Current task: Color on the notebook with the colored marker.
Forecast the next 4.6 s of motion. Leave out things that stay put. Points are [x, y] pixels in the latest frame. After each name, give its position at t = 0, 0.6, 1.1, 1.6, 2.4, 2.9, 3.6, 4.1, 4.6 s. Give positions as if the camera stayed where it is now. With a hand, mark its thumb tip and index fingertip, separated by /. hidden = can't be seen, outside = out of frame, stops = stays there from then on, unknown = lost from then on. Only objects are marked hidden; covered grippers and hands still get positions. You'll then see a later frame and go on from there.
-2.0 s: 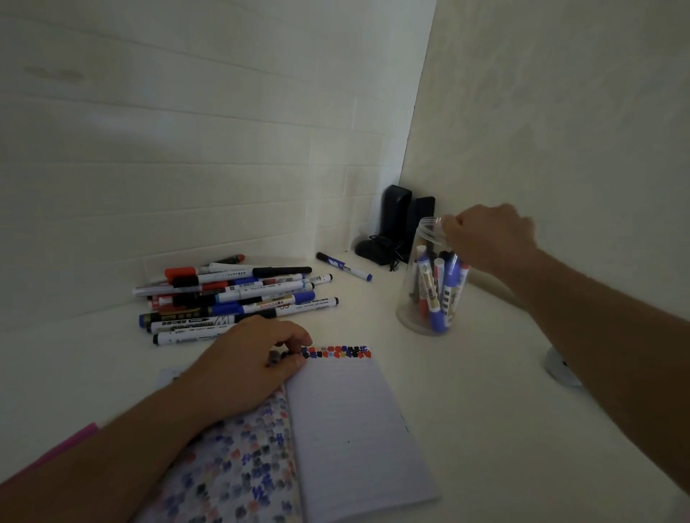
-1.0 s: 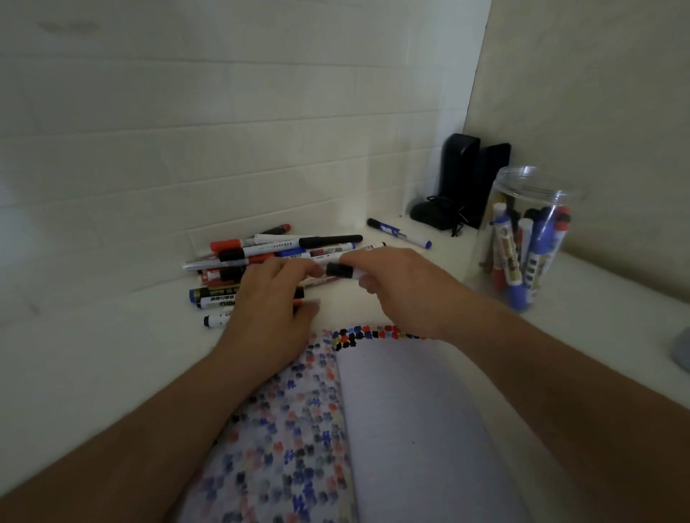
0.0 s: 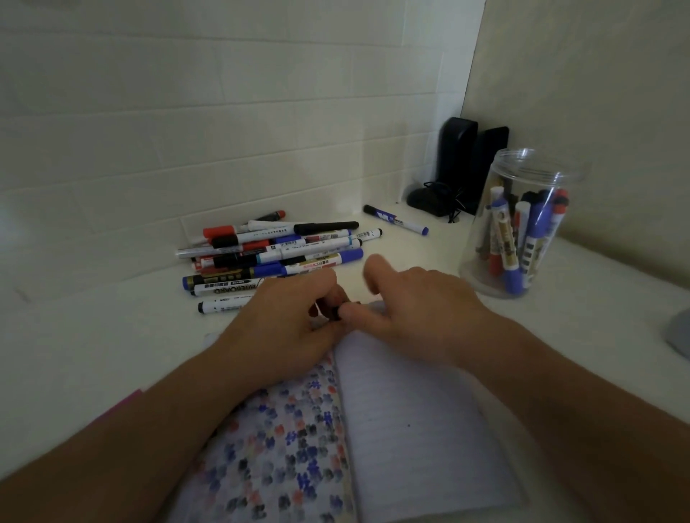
white marker with black cap: [375, 308] [433, 258] [402, 284] [402, 286] [399, 286] [402, 286] [418, 271] [417, 269] [389, 279]
left hand: [350, 319]/[341, 309] [356, 341]/[356, 317] [358, 348]/[354, 322] [355, 350]/[355, 320] [356, 349]/[355, 322] [355, 348]/[354, 321] [328, 304]/[342, 285] [326, 290]/[334, 280] [337, 297]/[341, 287]
right hand: [343, 303]/[373, 293] [385, 273]/[395, 280] [369, 305]/[387, 308] [369, 307]/[387, 310] [368, 307]/[391, 306] [369, 308]/[389, 309] [375, 279]/[395, 283] [403, 259]/[394, 268] [380, 268]/[382, 277]

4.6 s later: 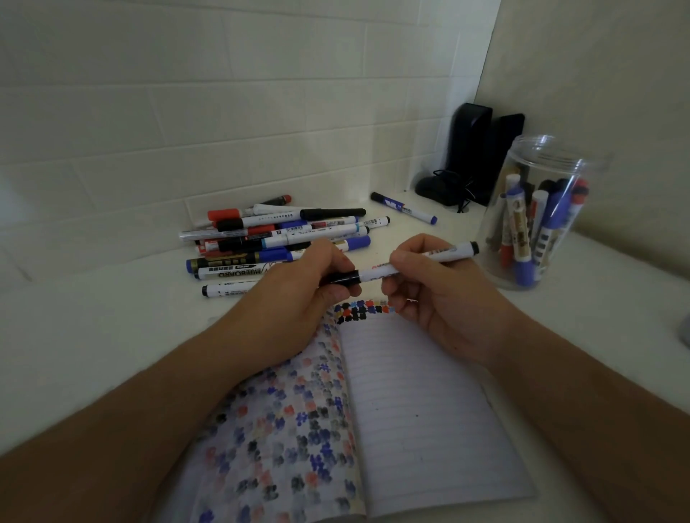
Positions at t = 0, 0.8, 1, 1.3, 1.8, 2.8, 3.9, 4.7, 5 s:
white marker with black cap: [399, 266] [384, 279] [380, 291] [386, 294] [385, 302] [557, 127] [501, 227] stops
white marker with black cap: [231, 289] [231, 289] [231, 289] [231, 289] [231, 289] [231, 289] [273, 281] [364, 283] [370, 284]
left hand: [345, 284]/[350, 273] [337, 296]/[348, 277] [339, 297]/[345, 289] [337, 293]/[355, 287] [338, 299]/[359, 295] [363, 335]/[371, 325] [296, 281]/[285, 267] [337, 270]/[343, 268] [348, 279]/[340, 275]
right hand: [390, 255]/[392, 264] [394, 278]/[381, 262] [355, 298]/[376, 297] [336, 312]/[404, 311] [344, 308]/[405, 314] [583, 89]/[615, 45] [341, 297]/[335, 304] [371, 278]/[338, 252] [345, 297]/[335, 274]

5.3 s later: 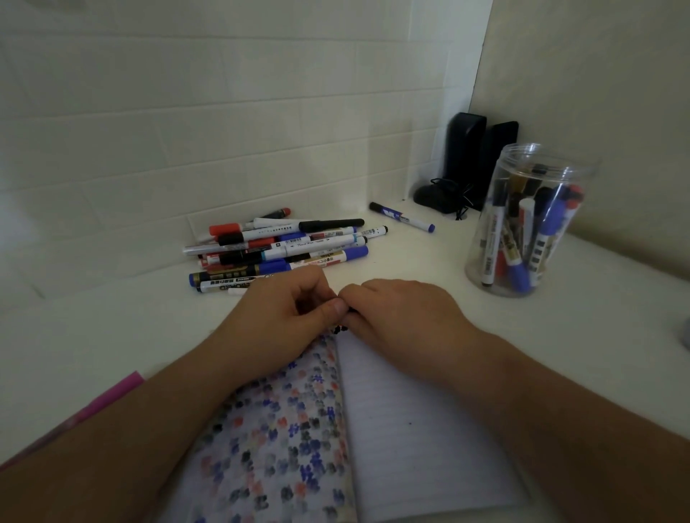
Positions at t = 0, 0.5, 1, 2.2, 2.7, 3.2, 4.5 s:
white marker with black cap: [347, 307] [344, 311] [467, 238] [401, 289] [404, 288] [407, 288] [413, 285]
left hand: [344, 300]/[336, 305] [340, 307]/[328, 315] [338, 316]/[360, 319] [363, 348]/[358, 325] stops
right hand: [338, 307]/[346, 304] [335, 310]/[343, 302] [459, 253]/[438, 202] [381, 303]/[399, 307] [379, 304]/[401, 309] [381, 302]/[406, 307] [383, 307]/[410, 306]

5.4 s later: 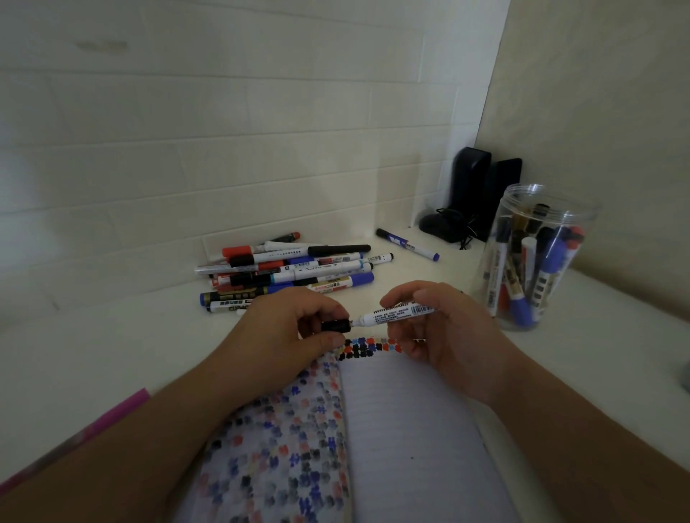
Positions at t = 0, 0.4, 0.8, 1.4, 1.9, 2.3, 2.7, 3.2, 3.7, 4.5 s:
white marker with black cap: [397, 314] [382, 320] [379, 308] [379, 317] [373, 313] [503, 199] [532, 200] [506, 277] stops
thin white marker with orange band: [260, 315] [260, 315] [260, 315] [260, 315] [260, 315] [260, 315] [260, 315] [306, 320] [315, 314] [405, 310]
left hand: [342, 337]/[350, 314] [335, 322]/[337, 295] [321, 315]/[331, 305] [334, 313]/[339, 327] [342, 312]/[345, 317] [358, 340]/[359, 330] [358, 345]/[362, 339] [302, 319]/[308, 300] [307, 308]/[312, 301] [373, 332]/[363, 323]
right hand: [411, 303]/[382, 310] [387, 329]/[380, 316] [390, 307]/[381, 298] [374, 310]/[375, 319] [367, 314]/[363, 308] [501, 172]/[520, 89] [526, 178]/[544, 143] [511, 190]/[509, 192] [350, 327]/[339, 323] [368, 299]/[389, 319]

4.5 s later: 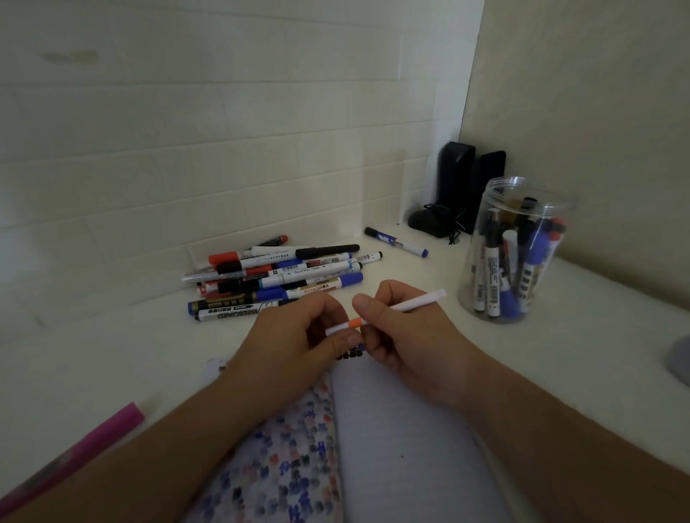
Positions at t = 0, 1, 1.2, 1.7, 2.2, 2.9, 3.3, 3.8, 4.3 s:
thin white marker with orange band: [388, 311] [401, 316] [406, 308] [410, 308] [404, 315] stops
left hand: [361, 334]/[350, 325] [342, 333]/[340, 355] [348, 337]/[354, 343] [364, 375]/[353, 364] stops
right hand: [355, 301]/[376, 320] [364, 320]/[345, 329] [370, 315]/[350, 309] [378, 328]/[389, 329] [378, 336]/[395, 341] [378, 335]/[398, 339] stops

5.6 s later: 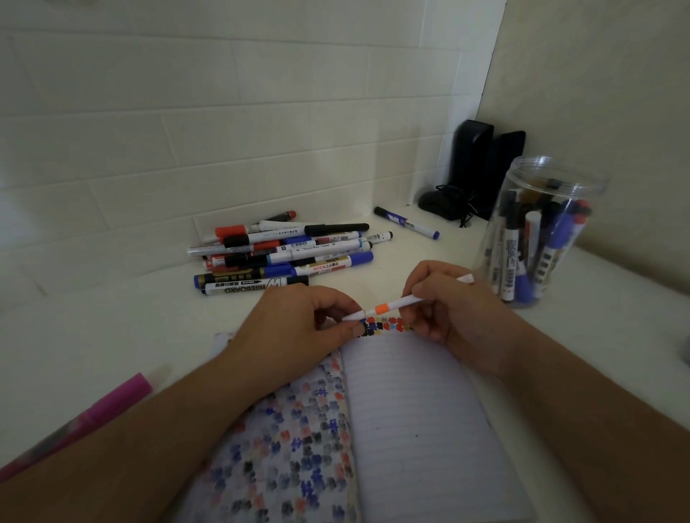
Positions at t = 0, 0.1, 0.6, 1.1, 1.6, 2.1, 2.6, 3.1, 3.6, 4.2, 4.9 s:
thin white marker with orange band: [410, 300] [401, 302] [394, 288] [626, 96] [575, 168] [534, 256] stops
black-capped whiteboard marker with W logo: [256, 286] [256, 286] [256, 286] [256, 286] [256, 286] [256, 286] [276, 282] [323, 261] [368, 279] [370, 273] [352, 310]
left hand: [362, 324]/[366, 311] [361, 324]/[368, 313] [352, 301]/[356, 293] [377, 334]/[385, 310] [373, 338]/[383, 317] [359, 323]/[370, 317] [280, 288]/[287, 269] [320, 264]/[327, 248] [349, 306]/[358, 304] [333, 288]/[333, 274] [355, 323]/[342, 309]
right hand: [412, 290]/[407, 300] [403, 292]/[395, 304] [395, 278]/[386, 289] [616, 89]/outside [565, 147]/[582, 109] [551, 173]/[561, 188] [344, 297]/[344, 298] [368, 283]/[367, 309] [404, 262]/[404, 255] [398, 266]/[408, 266] [348, 307]/[348, 311]

